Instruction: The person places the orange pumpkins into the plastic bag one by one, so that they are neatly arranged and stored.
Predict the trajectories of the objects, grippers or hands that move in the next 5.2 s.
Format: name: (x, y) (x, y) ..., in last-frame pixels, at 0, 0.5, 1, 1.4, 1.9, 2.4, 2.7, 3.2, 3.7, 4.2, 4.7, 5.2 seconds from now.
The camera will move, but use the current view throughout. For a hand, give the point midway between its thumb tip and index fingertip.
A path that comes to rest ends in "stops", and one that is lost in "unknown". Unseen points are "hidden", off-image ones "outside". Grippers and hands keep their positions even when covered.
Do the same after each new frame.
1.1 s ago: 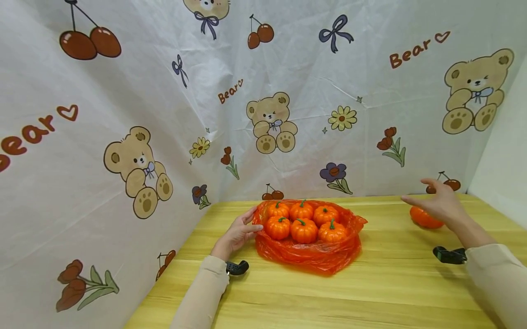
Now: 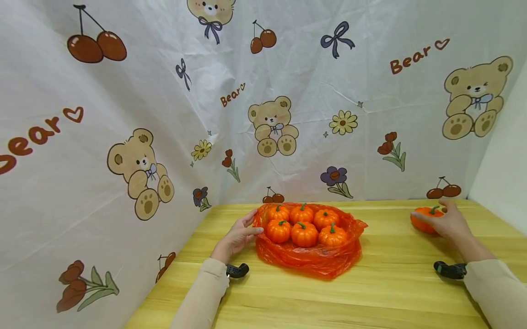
small orange pumpkin: (428, 219) (428, 219) (428, 219) (427, 218) (422, 216) (416, 212) (407, 207) (382, 199) (366, 199) (351, 201) (328, 212) (313, 223)
right hand: (436, 206) (436, 211) (436, 213) (435, 212) (429, 209) (425, 207) (411, 202) (382, 196) (365, 197) (349, 199) (326, 209) (312, 222)

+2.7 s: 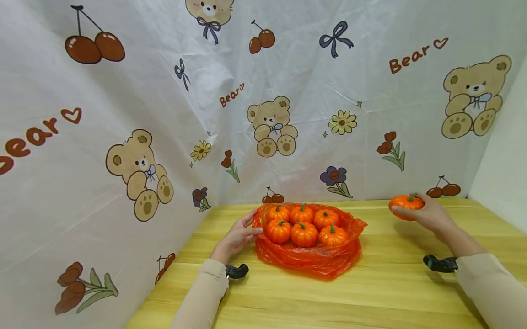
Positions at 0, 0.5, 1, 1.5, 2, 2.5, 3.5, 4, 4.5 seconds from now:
small orange pumpkin: (407, 207) (382, 199) (366, 199) (351, 201) (328, 212) (314, 223) (304, 241) (305, 247) (306, 248)
right hand: (411, 201) (381, 196) (365, 196) (349, 199) (326, 209) (312, 222) (302, 243) (304, 246) (307, 249)

